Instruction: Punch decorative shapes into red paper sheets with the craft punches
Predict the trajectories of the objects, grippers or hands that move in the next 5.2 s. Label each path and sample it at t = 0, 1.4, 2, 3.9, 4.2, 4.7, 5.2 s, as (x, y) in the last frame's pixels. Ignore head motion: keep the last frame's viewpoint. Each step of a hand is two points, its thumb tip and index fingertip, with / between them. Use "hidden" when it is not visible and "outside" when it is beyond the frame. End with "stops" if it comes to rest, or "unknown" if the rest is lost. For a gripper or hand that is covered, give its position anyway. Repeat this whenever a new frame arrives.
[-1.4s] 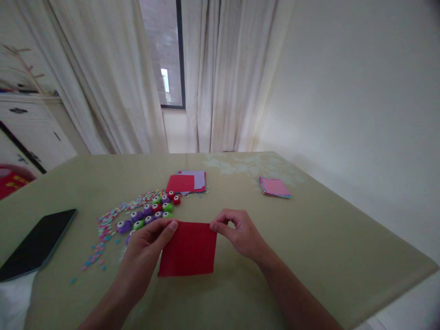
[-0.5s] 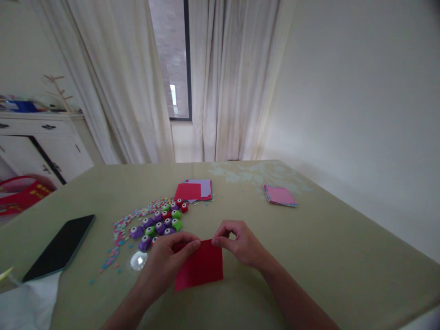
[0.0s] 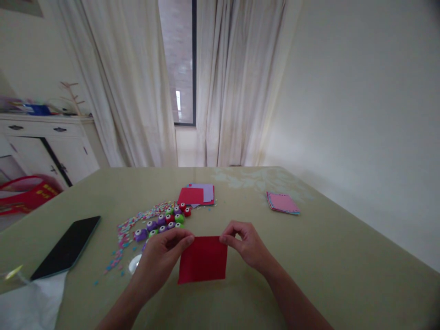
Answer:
red paper sheet: (203, 258) (203, 220) (201, 221) (188, 222) (188, 215) stops
red craft punch: hidden (160, 245) (160, 245) hidden (211, 234) (209, 235) (209, 239)
left hand: (195, 236)/(195, 241) (205, 238)/(205, 239) (209, 243)/(208, 252) (197, 242)/(194, 265) (199, 235)/(198, 240) (202, 238)/(200, 238) (203, 238)/(201, 236)
right hand: (219, 237)/(222, 242) (213, 235)/(217, 238) (212, 237)/(212, 248) unknown

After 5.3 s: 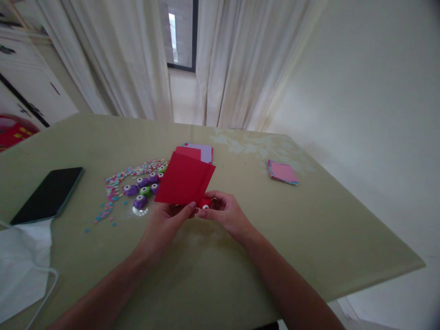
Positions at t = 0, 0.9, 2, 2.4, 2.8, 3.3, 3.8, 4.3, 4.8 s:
red paper sheet: (184, 180) (194, 184) (194, 182) (193, 184) (192, 182) (193, 177) (174, 173) (185, 186) (191, 179)
red craft punch: (205, 204) (203, 206) (203, 207) (202, 209) (201, 207) (202, 206) (214, 201) stops
left hand: (199, 202)/(198, 199) (200, 203)/(199, 203) (202, 205)/(200, 213) (209, 217)/(206, 214) (209, 215)/(204, 215) (194, 199)/(195, 202) (188, 192)/(189, 194) (201, 205)/(197, 201) (193, 199)/(194, 201)
right hand: (196, 215)/(199, 199) (193, 214)/(195, 203) (193, 211)/(193, 204) (193, 211)/(193, 208) (192, 209)/(192, 207) (189, 218)/(201, 200) (209, 204)/(208, 196) (198, 202)/(201, 203) (202, 204)/(202, 205)

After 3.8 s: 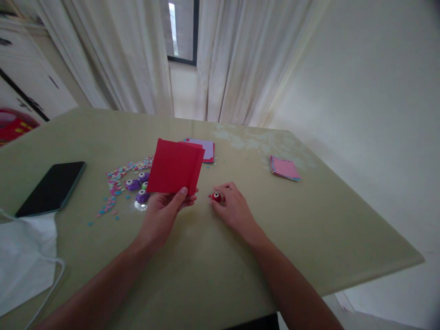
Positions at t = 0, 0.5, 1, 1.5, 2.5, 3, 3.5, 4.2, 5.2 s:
red paper sheet: (176, 168) (187, 180) (193, 174) (200, 178) (201, 175) (198, 175) (204, 176) (208, 190) (207, 192)
left hand: (191, 187)/(192, 188) (203, 199)/(200, 195) (196, 193)/(196, 196) (194, 189)/(194, 198) (189, 186)/(188, 199) (192, 187)/(191, 192) (186, 185)/(182, 164) (198, 195)/(194, 189) (192, 192)/(192, 190)
right hand: (211, 199)/(210, 191) (200, 197)/(203, 198) (205, 199)/(205, 200) (208, 193)/(211, 201) (216, 186)/(214, 199) (225, 183)/(217, 187) (221, 184)/(220, 183) (220, 186)/(223, 181) (221, 185)/(226, 178)

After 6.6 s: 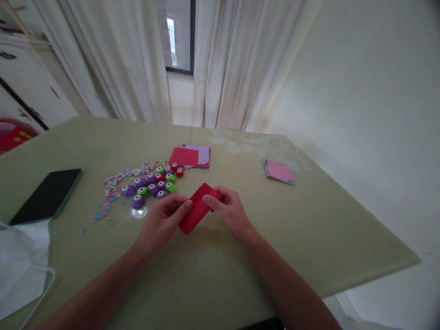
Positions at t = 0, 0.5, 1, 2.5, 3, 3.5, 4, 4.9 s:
red paper sheet: (197, 207) (196, 205) (196, 206) (194, 198) (195, 198) (202, 204) (200, 199) (196, 189)
left hand: (194, 202)/(192, 206) (194, 199)/(191, 203) (193, 200)/(191, 204) (189, 195)/(186, 196) (190, 195)/(188, 198) (193, 176)/(192, 182) unknown
right hand: (203, 196)/(204, 199) (205, 191)/(205, 207) (209, 188)/(207, 210) (190, 214)/(205, 226) (208, 194)/(206, 195) (137, 198)/(133, 199) (168, 192)/(164, 182) (198, 205)/(197, 200)

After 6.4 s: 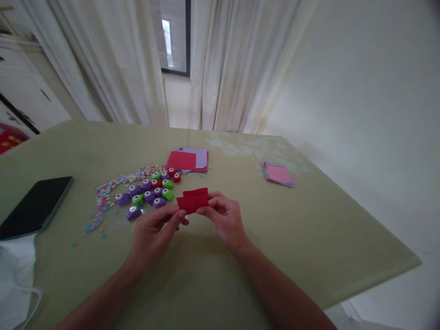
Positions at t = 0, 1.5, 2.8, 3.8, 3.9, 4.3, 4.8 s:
red paper sheet: (193, 201) (194, 203) (183, 214) (189, 214) (188, 215) (197, 207) (199, 216)
left hand: (185, 212)/(188, 215) (190, 211)/(189, 211) (182, 205)/(182, 206) (186, 206)/(190, 211) (185, 205)/(189, 208) (191, 205)/(193, 207) (189, 215)/(197, 216)
right hand: (196, 209)/(201, 210) (204, 199)/(207, 197) (193, 209)/(194, 214) (189, 212)/(189, 220) (190, 212)/(191, 224) (201, 201)/(205, 215) (209, 194)/(200, 208)

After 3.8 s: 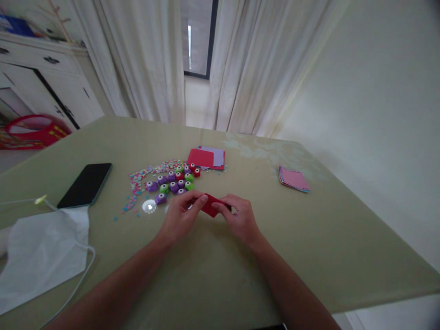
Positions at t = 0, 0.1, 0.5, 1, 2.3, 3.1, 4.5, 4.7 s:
red paper sheet: (211, 205) (209, 206) (218, 200) (219, 208) (203, 188) (209, 190) (205, 193) (205, 194)
purple craft punch: (181, 192) (181, 192) (181, 192) (181, 192) (223, 201) (226, 197) (219, 202) (219, 204)
left hand: (209, 198)/(211, 203) (209, 196)/(210, 200) (213, 198)/(214, 200) (212, 206)/(218, 208) (207, 196)/(203, 195) (210, 200)/(209, 193) stops
right hand: (212, 203)/(210, 211) (212, 203)/(212, 215) (221, 195)/(223, 208) (229, 190)/(219, 202) (213, 205)/(217, 199) (217, 204)/(218, 195) (209, 210)/(212, 200) (208, 212)/(211, 201)

